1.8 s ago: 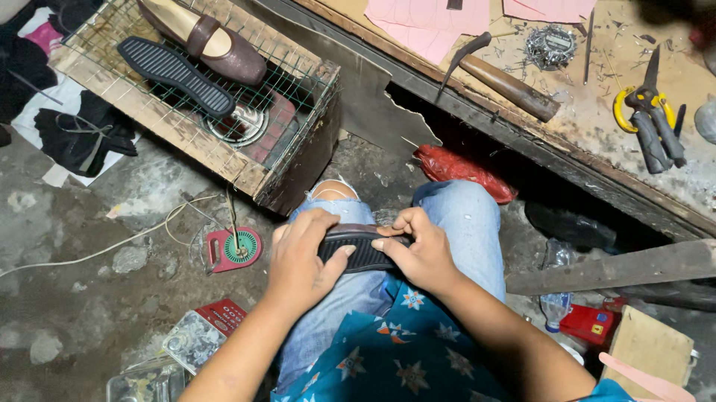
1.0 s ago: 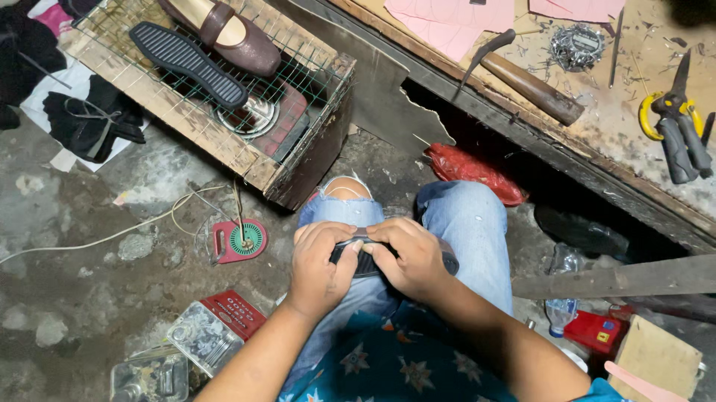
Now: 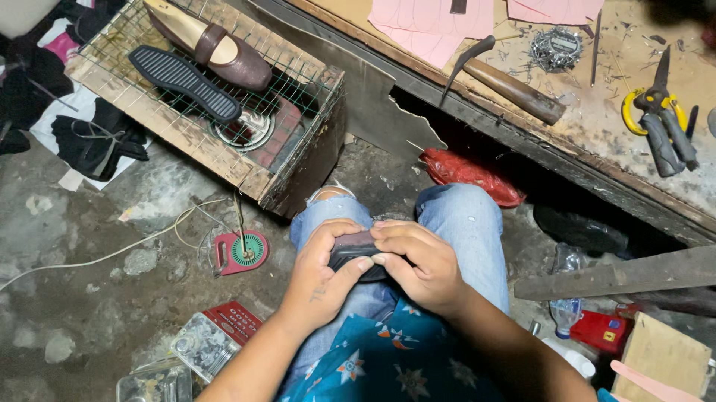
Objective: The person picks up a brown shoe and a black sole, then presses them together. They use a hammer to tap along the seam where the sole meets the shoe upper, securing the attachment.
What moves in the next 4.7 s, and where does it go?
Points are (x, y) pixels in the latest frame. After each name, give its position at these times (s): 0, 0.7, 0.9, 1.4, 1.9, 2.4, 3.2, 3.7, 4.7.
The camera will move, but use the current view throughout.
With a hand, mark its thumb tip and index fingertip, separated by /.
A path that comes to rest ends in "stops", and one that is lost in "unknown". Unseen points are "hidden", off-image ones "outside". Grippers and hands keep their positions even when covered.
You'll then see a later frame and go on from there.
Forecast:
brown shoe with black sole: (360, 252) (389, 254) (383, 255) (417, 240) (432, 241) (393, 254) (388, 254) stops
left hand: (365, 263)/(356, 232) (397, 266)/(383, 224) (398, 267)/(385, 225) (429, 259)/(428, 215) (448, 263)/(444, 219) (400, 276)/(393, 240) (370, 265)/(364, 228) (403, 268)/(387, 248) (387, 268)/(373, 238)
right hand: (380, 259)/(380, 246) (407, 260)/(406, 234) (400, 258)/(406, 244) (437, 250)/(441, 228) (452, 253)/(464, 237) (407, 267)/(414, 219) (410, 276)/(413, 238) (410, 272)/(421, 256) (413, 264)/(415, 241)

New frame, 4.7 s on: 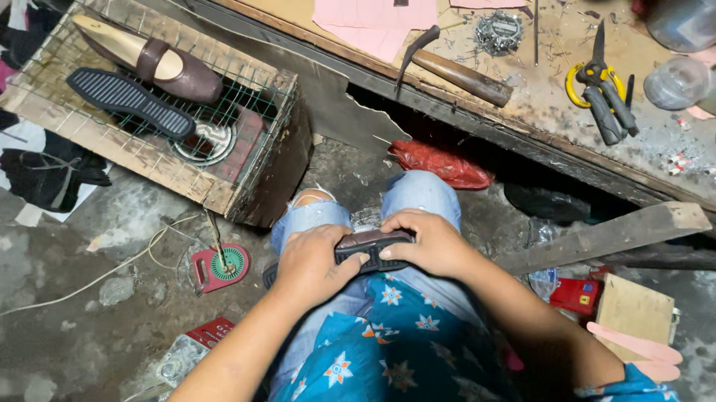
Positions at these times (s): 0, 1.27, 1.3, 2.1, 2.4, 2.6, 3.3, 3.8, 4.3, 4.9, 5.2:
brown shoe with black sole: (358, 250) (352, 265) (350, 264) (349, 234) (349, 230) (349, 228) (348, 229) (349, 226) (365, 226) (363, 215) (366, 214)
hammer with wooden handle: (447, 70) (447, 70) (447, 70) (447, 70) (447, 70) (447, 70) (447, 70) (447, 70) (446, 68) (447, 119) (458, 224)
left hand: (360, 263)/(343, 235) (336, 230)/(338, 223) (329, 230)/(331, 223) (314, 260)/(302, 219) (314, 252)/(305, 218) (310, 248)/(306, 222) (311, 240)/(312, 222) (326, 243)/(310, 224) (329, 240)/(315, 223) (323, 213)/(318, 203) (325, 206)/(321, 200)
right hand: (386, 255)/(386, 233) (354, 323)/(354, 302) (354, 319)/(354, 295) (318, 269)/(316, 237) (317, 257)/(310, 236) (314, 256)/(313, 237) (342, 250)/(343, 231) (338, 240)/(342, 209) (447, 101)/(460, 69) (435, 164)/(447, 148) (451, 270)/(455, 238)

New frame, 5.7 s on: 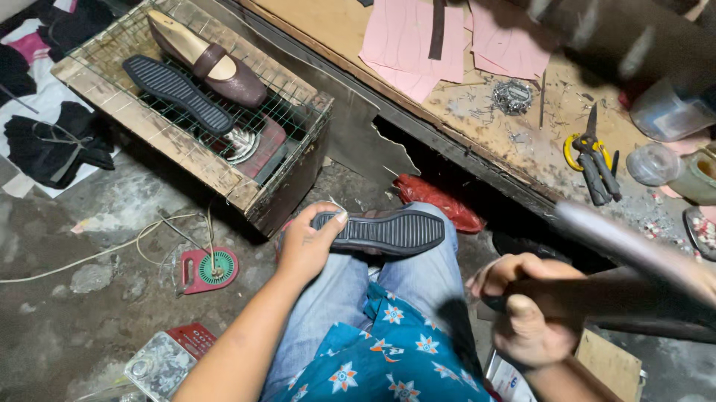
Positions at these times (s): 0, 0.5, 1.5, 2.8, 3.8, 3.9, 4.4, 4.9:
brown shoe with black sole: (378, 232) (376, 236) (383, 234) (335, 278) (340, 268) (342, 270) (345, 269) (349, 263)
hammer with wooden handle: (610, 293) (435, 255) (631, 264) (390, 263) (383, 228) (392, 231) (403, 244) (399, 219)
left hand: (342, 218)/(340, 213) (343, 219)/(341, 214) (347, 257)/(344, 215) (312, 228)/(327, 214) (344, 226)/(339, 220) (343, 225)/(338, 219) (341, 217)/(340, 218) (347, 213)/(340, 216)
right hand: (451, 288)/(458, 256) (449, 285)/(460, 275) (548, 304)/(544, 280) (371, 276)/(377, 277) (365, 256)/(377, 247) (371, 252)/(382, 247) (384, 241)/(389, 244) (376, 211)/(381, 220)

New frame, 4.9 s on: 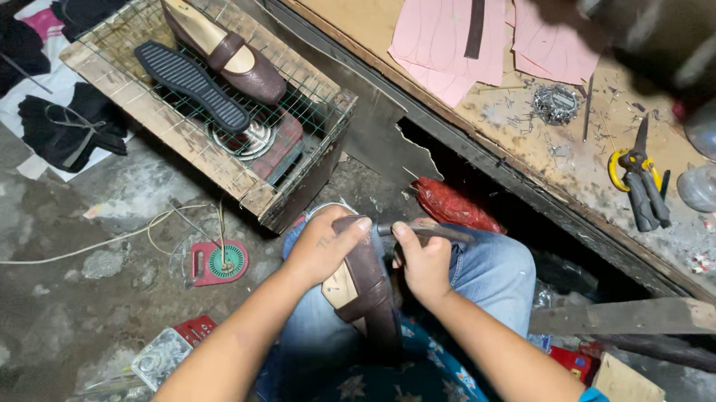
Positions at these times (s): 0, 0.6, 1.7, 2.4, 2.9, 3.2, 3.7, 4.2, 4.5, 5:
brown shoe with black sole: (367, 281) (361, 269) (324, 215) (332, 222) (336, 224) (335, 234) (338, 236) (352, 280) (368, 290) (368, 283)
hammer with wooden handle: (425, 241) (427, 279) (393, 299) (400, 259) (409, 243) (407, 266) (408, 248) (419, 291) (428, 288) (428, 291)
left hand: (367, 228)/(359, 228) (380, 292)/(357, 240) (314, 210)/(294, 199) (316, 210)/(307, 201) (331, 197)/(311, 203) (336, 197)/(318, 216) (328, 207)/(321, 214) (296, 195)/(352, 204) (332, 201)/(369, 223) (350, 194)/(379, 200)
right hand: (398, 226)/(402, 235) (433, 256)/(423, 255) (357, 299)/(384, 301) (372, 258)/(388, 264) (366, 247)/(391, 253) (372, 263)/(392, 269) (366, 263)/(396, 262) (389, 307)/(408, 305) (401, 294)/(417, 296) (383, 305)/(414, 298)

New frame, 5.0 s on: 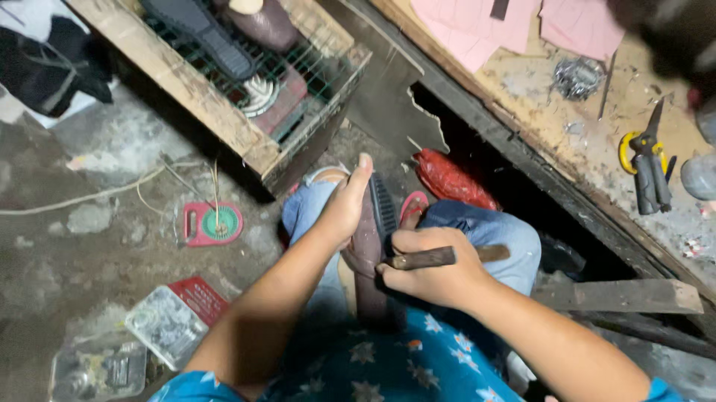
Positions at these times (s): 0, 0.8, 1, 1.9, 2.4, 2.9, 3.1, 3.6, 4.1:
brown shoe with black sole: (371, 248) (378, 258) (379, 258) (379, 252) (381, 246) (381, 246) (383, 250) (404, 204) (379, 245)
hammer with wooden handle: (434, 258) (437, 233) (443, 220) (444, 249) (439, 204) (426, 174) (429, 163) (474, 219) (460, 267)
left hand: (360, 155)/(388, 165) (368, 160)/(386, 175) (375, 163)/(384, 186) (366, 162)/(376, 188) (369, 160)/(381, 185) (367, 166)/(385, 184) (378, 172)/(389, 181) (420, 241)/(407, 164) (394, 273)/(386, 216)
right hand: (387, 269)/(419, 263) (397, 232)/(424, 241) (401, 225)/(427, 230) (409, 246)/(431, 253) (402, 203)/(424, 214) (392, 169)/(412, 178) (392, 163)/(412, 170) (453, 216)/(464, 225) (417, 265)/(440, 269)

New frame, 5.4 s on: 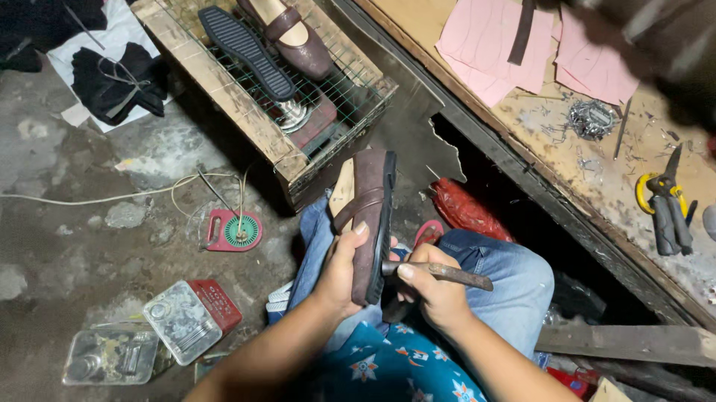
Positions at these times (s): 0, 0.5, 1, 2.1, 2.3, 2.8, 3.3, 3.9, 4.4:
brown shoe with black sole: (367, 223) (367, 222) (360, 216) (359, 260) (364, 260) (370, 260) (370, 257) (373, 251) (376, 257)
hammer with wooden handle: (430, 276) (435, 262) (437, 257) (428, 300) (428, 290) (430, 290) (429, 270) (430, 252) (438, 221)
left hand: (359, 227)/(385, 234) (367, 233)/(378, 221) (377, 230)/(370, 203) (352, 164)/(356, 191) (362, 168)/(366, 189) (374, 176)/(363, 188) (371, 178)/(359, 190) (364, 171)/(354, 184) (388, 187)/(357, 179)
right hand: (403, 271)/(417, 282) (407, 258)/(421, 267) (398, 258)/(422, 267) (396, 307)/(413, 301) (393, 296)/(413, 294) (384, 294)/(413, 295) (386, 270)/(412, 273) (387, 250)/(408, 257) (414, 234)/(413, 224)

